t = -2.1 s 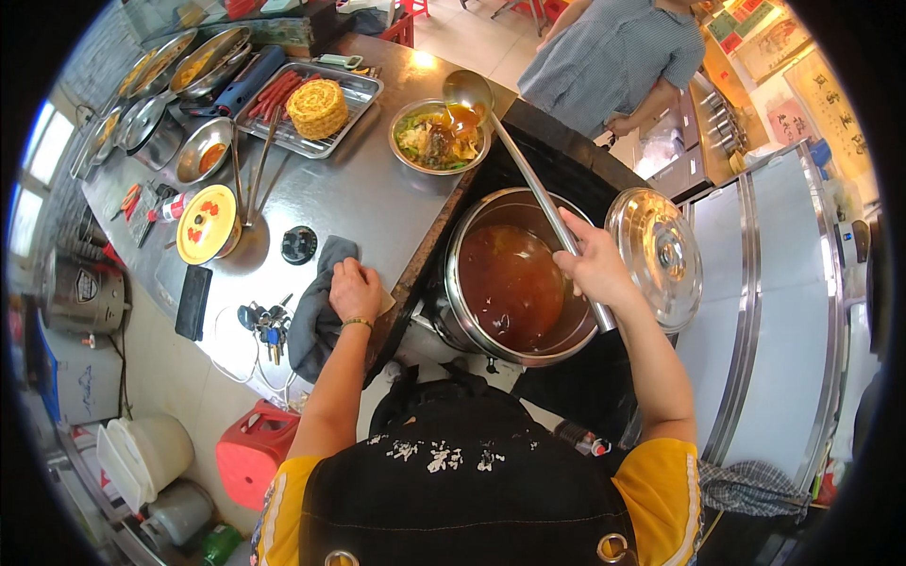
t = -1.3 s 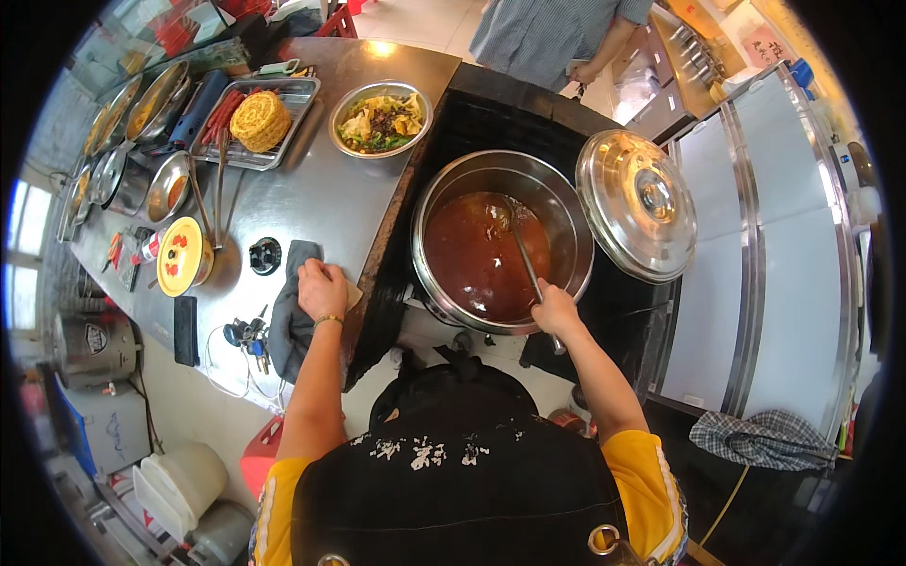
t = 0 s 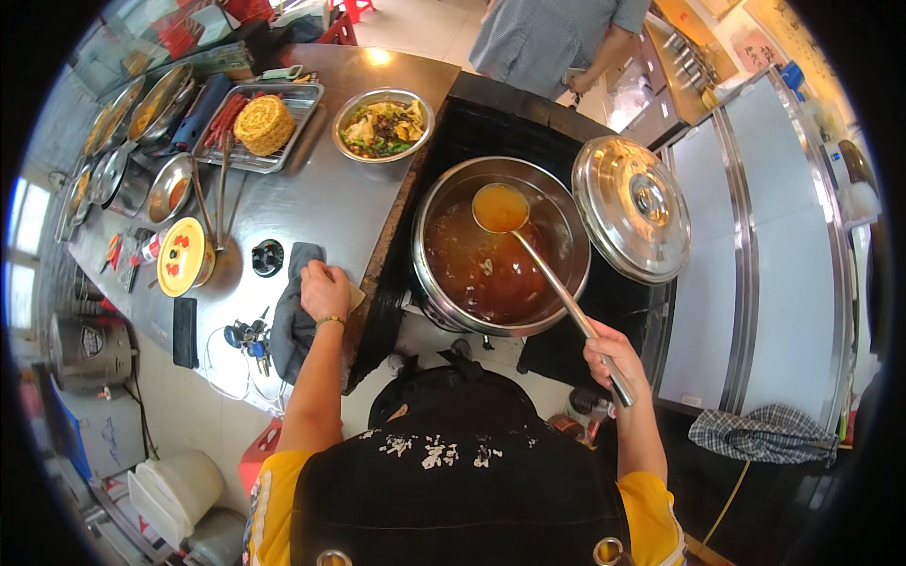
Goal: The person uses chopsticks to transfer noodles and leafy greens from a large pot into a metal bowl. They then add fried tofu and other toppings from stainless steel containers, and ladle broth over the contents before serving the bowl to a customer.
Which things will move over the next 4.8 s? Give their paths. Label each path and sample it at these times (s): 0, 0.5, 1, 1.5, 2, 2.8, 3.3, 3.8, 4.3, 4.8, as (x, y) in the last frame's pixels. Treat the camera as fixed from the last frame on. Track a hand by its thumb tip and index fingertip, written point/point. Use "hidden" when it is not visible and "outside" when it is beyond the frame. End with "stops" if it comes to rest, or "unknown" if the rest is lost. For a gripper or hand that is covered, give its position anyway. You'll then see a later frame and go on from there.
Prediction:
long steel ladle: (545, 272) (512, 197) (450, 151) (438, 128) (438, 134) (545, 236) (549, 273) (382, 180) (189, 216) (200, 230)
metal bowl of noodle soup: (382, 127) (382, 127) (382, 127) (382, 127) (382, 127) (392, 102) (391, 82) stops
left hand: (331, 266)/(325, 268) (333, 266)/(327, 270) (334, 266)/(327, 270) (334, 267)/(328, 269) (360, 200)/(363, 202) (369, 134)/(369, 135) (377, 128)/(376, 130) (310, 278)/(313, 277) (285, 368)/(286, 365) (277, 387)/(278, 383)
right hand: (592, 341)/(580, 314) (597, 275)/(575, 242) (525, 205)/(510, 178) (506, 205)/(500, 165) (514, 242)/(514, 192) (594, 350)/(591, 313) (580, 351)/(572, 323) (492, 302)/(472, 270) (252, 229)/(242, 207) (253, 250)/(252, 235)

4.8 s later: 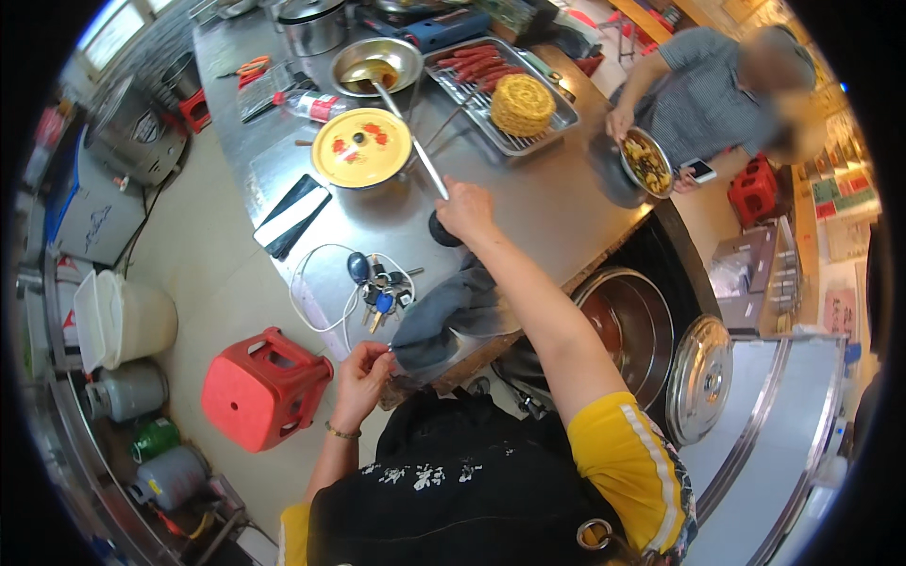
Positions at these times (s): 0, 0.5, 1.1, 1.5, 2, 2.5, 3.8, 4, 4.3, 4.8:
round steel pot lid: (702, 379) (702, 379) (693, 380) (674, 379) (626, 355) stops
left hand: (390, 354)/(390, 350) (471, 385)/(468, 381) (426, 439)/(417, 436) (423, 436)/(415, 433) (423, 452)/(420, 451) (424, 454)/(417, 450) (428, 432)/(423, 433) (407, 467)/(403, 467) (385, 491)/(385, 490) (335, 510)/(340, 511)
right hand: (441, 202)/(447, 187) (645, 311)/(646, 308) (704, 380)/(710, 374) (678, 380)/(689, 372) (632, 361)/(641, 344) (625, 353)/(634, 336) (528, 440)/(526, 437) (515, 445)/(515, 445) (503, 451)/(505, 448) (429, 450)/(439, 451)

